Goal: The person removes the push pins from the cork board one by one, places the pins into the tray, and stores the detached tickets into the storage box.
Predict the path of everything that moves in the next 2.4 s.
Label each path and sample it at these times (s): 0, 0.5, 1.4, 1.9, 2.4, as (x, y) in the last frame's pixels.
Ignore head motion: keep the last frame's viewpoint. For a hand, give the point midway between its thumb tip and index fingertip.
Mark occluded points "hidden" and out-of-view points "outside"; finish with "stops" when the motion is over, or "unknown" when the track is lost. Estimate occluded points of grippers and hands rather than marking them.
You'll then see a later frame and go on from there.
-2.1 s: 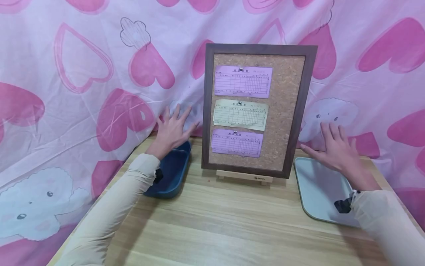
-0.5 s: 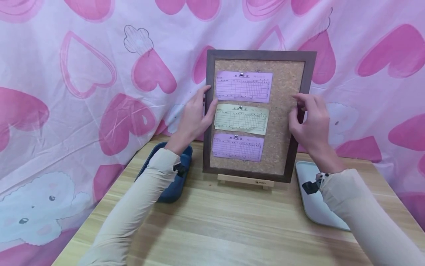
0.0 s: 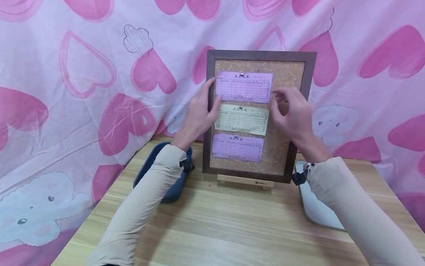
right hand: (275, 94) (259, 93) (248, 80) (245, 74) (245, 73)

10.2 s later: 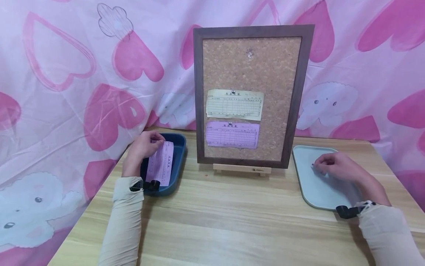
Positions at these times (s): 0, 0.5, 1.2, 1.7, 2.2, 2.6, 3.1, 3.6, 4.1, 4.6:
purple paper ticket: (160, 163) (156, 172) stops
left hand: (162, 141) (164, 141) (178, 131) (192, 124) (198, 117) (207, 110) (210, 105) stops
right hand: (317, 167) (319, 167) (316, 150) (309, 137) (298, 129) (281, 121) (256, 115) (246, 105) (242, 99) (237, 94)

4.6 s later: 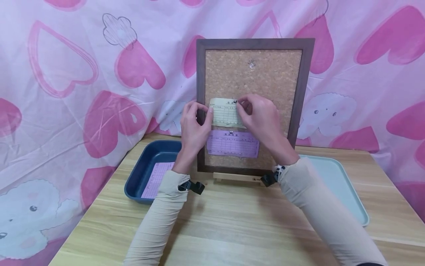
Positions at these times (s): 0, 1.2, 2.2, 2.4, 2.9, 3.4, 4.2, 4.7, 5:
pale green paper ticket: (232, 113) (230, 114) (230, 114) (230, 114) (233, 115) (231, 116) (217, 117) (208, 129) (200, 133)
small metal push pin: (235, 101) (233, 101) (234, 102) (235, 104) (241, 107) (256, 113) (281, 120) (300, 128) (312, 136)
left hand: (210, 110) (210, 111) (211, 111) (211, 111) (210, 112) (205, 113) (192, 117) (183, 123) (174, 124)
right hand: (239, 102) (237, 102) (237, 103) (237, 105) (244, 109) (260, 114) (284, 122) (304, 130) (316, 138)

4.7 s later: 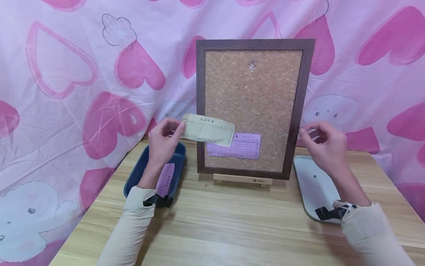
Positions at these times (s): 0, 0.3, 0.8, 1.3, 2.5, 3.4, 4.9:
pale green paper ticket: (208, 130) (200, 134) (195, 138) (181, 150) (161, 170) (160, 176) (163, 177)
small metal push pin: (301, 129) (312, 137) (318, 150) (318, 158) (321, 176) (320, 177) hidden
left hand: (183, 124) (174, 125) (172, 126) (170, 127) (162, 149) (164, 154) (194, 127)
right hand: (305, 131) (317, 139) (323, 152) (322, 161) (325, 178) (325, 179) (305, 151)

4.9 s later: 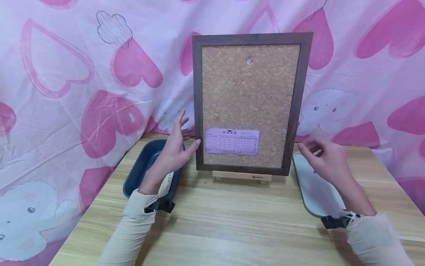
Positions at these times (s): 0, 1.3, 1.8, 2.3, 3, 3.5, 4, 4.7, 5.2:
small metal push pin: (230, 130) (230, 130) (229, 130) (229, 130) (229, 131) (228, 131) (229, 132) (229, 135) (241, 131)
left hand: (192, 125) (211, 131) stops
right hand: (303, 147) (242, 137) (234, 133) (232, 132) (231, 133) (231, 133) (231, 134) (231, 136) (243, 134)

